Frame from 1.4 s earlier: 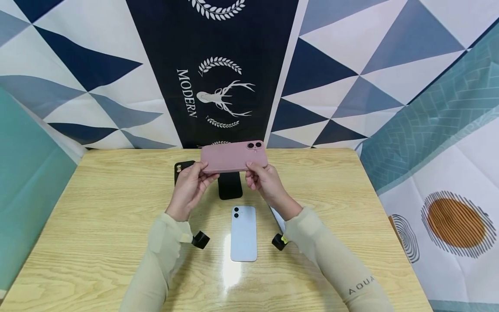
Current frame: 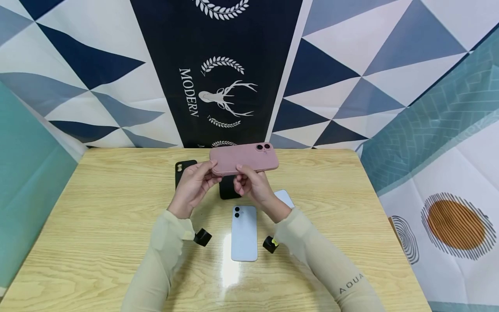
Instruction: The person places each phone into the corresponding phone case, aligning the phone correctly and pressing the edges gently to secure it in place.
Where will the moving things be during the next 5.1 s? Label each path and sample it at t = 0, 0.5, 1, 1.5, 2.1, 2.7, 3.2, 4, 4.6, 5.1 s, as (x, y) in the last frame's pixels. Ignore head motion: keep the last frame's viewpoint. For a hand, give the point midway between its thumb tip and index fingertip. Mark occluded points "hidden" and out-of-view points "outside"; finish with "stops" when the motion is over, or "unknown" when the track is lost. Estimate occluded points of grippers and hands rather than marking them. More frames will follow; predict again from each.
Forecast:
phone in pink case: (244, 159) (246, 156) (242, 158) (232, 150) (232, 149) (232, 148) (237, 150) (242, 156) (256, 159) (270, 158)
left hand: (225, 162) (228, 164) (226, 165) (225, 164) (225, 163) (227, 163) (234, 168) (240, 173) (233, 176) (214, 177)
right hand: (246, 172) (240, 175) (250, 181) (244, 174) (246, 169) (247, 169) (258, 152) (262, 157) (275, 158) (288, 159)

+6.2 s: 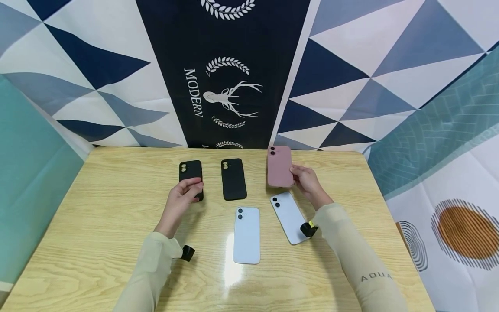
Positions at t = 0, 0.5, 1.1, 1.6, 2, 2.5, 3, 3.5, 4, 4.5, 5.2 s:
left hand: (209, 181) (205, 182) (201, 183) (200, 183) (201, 183) (201, 183) (200, 184) (198, 182) (192, 179) (188, 178) (189, 178)
right hand: (298, 167) (297, 169) (296, 170) (293, 171) (291, 170) (290, 171) (290, 173) stops

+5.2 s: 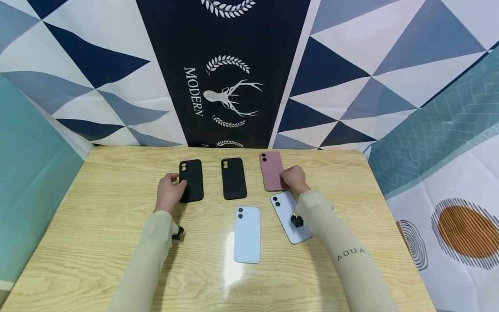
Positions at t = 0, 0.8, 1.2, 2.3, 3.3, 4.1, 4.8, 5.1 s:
left hand: (189, 177) (188, 178) (189, 178) (196, 179) (198, 181) (188, 180) (187, 179) (190, 176)
right hand: (291, 176) (294, 178) (298, 185) (293, 208) (292, 202) (292, 202) (296, 196) (297, 194)

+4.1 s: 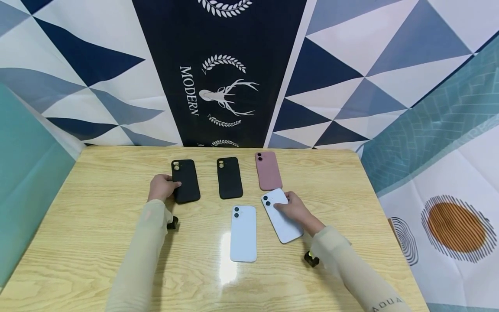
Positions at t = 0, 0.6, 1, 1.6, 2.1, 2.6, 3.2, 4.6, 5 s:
black phone case: (186, 181) (186, 180) (189, 177) (195, 174) (202, 174) (207, 175) (216, 176) (231, 179) (233, 180)
white phone: (282, 216) (281, 210) (281, 208) (278, 203) (274, 196) (271, 193) (267, 189) (259, 185) (257, 186)
left hand: (183, 180) (183, 179) (185, 176) (193, 173) (198, 175) (204, 175) (212, 176) (227, 178) (230, 178)
right hand: (288, 201) (292, 195) (293, 193) (290, 188) (287, 181) (284, 177) (281, 173) (272, 169) (267, 171)

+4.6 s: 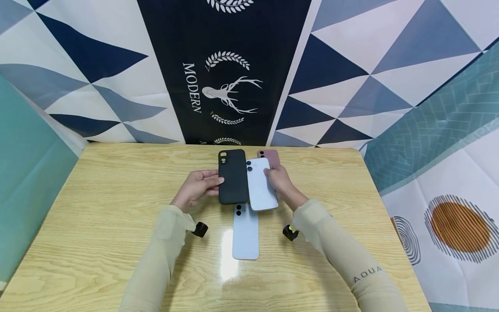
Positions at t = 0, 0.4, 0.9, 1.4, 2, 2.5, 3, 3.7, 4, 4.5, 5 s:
black phone case: (233, 177) (236, 178) (240, 179) (241, 182) (242, 183) (244, 182) (246, 183) stops
white phone: (261, 184) (259, 184) (260, 183) (261, 184) (262, 185) (263, 188) (263, 198) (263, 200) (264, 199) hidden hidden
left hand: (230, 176) (232, 177) (236, 178) (238, 180) (240, 182) (241, 182) (243, 182) (245, 183) stops
right hand: (275, 168) (270, 169) (268, 163) (265, 166) (264, 168) (266, 161) (263, 162) (262, 162) stops

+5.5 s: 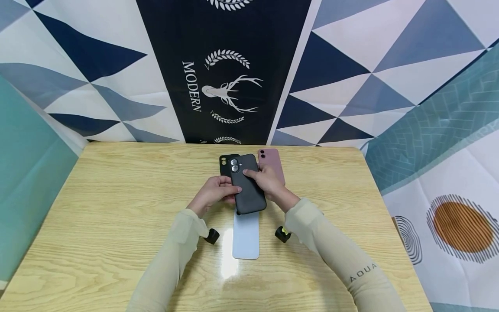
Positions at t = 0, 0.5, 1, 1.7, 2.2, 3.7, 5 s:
black phone case: (248, 184) (248, 189) (248, 192) (249, 191) (236, 172) (228, 160) (229, 158)
left hand: (247, 188) (238, 172) (237, 174) (237, 176) (219, 166) (210, 160) (230, 166)
right hand: (253, 171) (249, 173) (247, 179) (247, 174) (265, 162) (254, 176) (245, 173)

